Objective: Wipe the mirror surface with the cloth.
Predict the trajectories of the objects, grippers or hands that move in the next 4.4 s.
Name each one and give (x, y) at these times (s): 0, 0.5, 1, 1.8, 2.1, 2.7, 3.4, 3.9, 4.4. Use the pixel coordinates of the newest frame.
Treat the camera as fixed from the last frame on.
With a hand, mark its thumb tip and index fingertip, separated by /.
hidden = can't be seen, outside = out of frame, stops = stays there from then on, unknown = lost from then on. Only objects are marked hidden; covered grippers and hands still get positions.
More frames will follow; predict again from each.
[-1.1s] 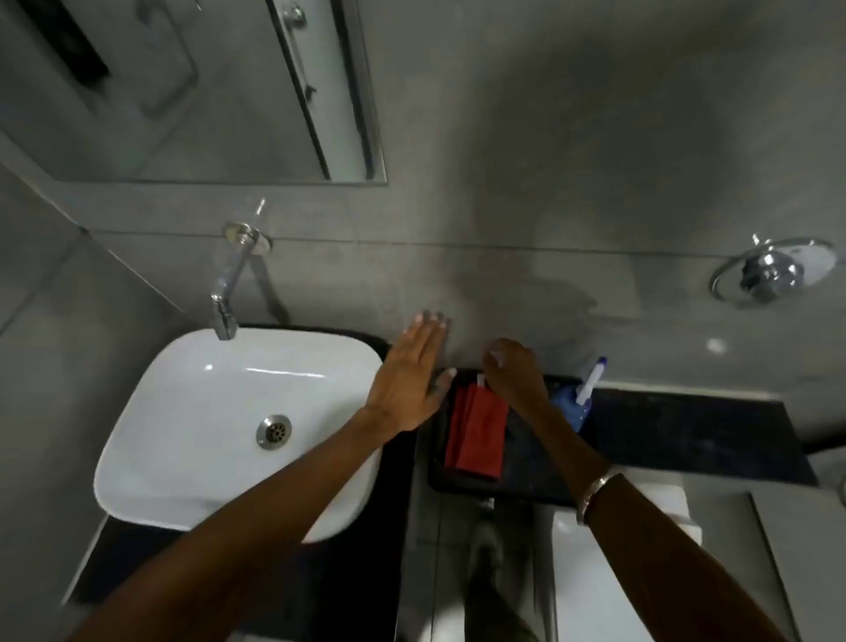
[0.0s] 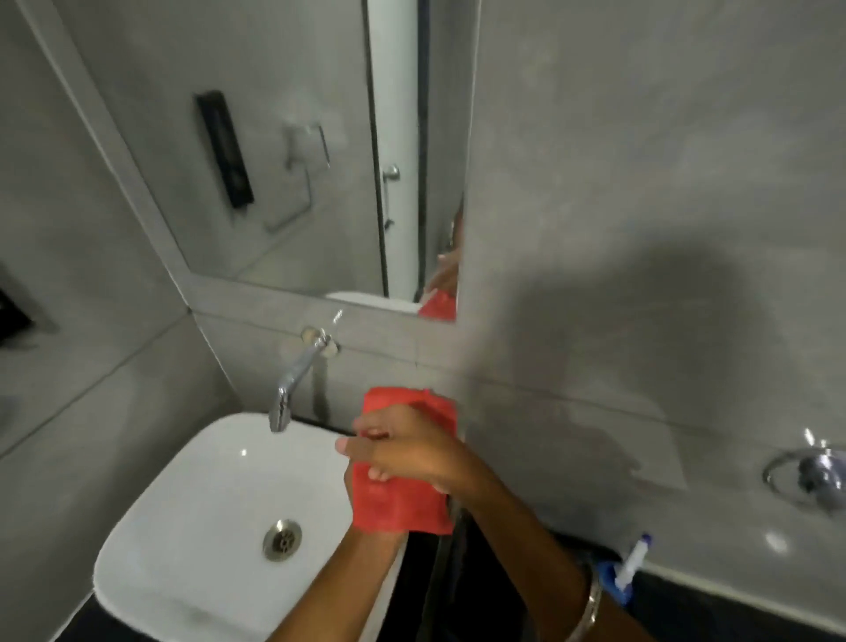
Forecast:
red cloth: (403, 461) (262, 218) outside outside outside (426, 168) outside outside outside
right hand: (341, 439)/(349, 436) outside outside outside outside outside outside outside outside

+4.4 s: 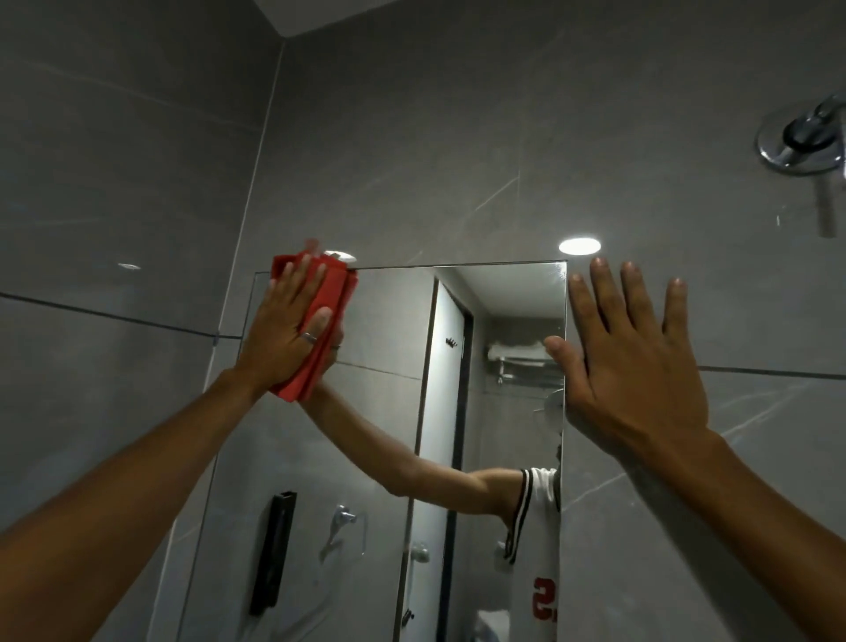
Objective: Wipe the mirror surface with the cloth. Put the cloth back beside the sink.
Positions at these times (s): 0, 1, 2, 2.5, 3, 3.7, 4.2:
red cloth: (312, 324) (219, 605) (534, 547) (544, 378) outside hidden hidden
left hand: (325, 305)/(315, 261) (236, 578)/(211, 541) (592, 531)/(545, 460) (610, 362)/(563, 308) outside outside unknown
right hand: (556, 334)/(587, 269) (520, 511)/(578, 435) (629, 581)/(640, 500) (639, 479)/(664, 415) outside outside unknown

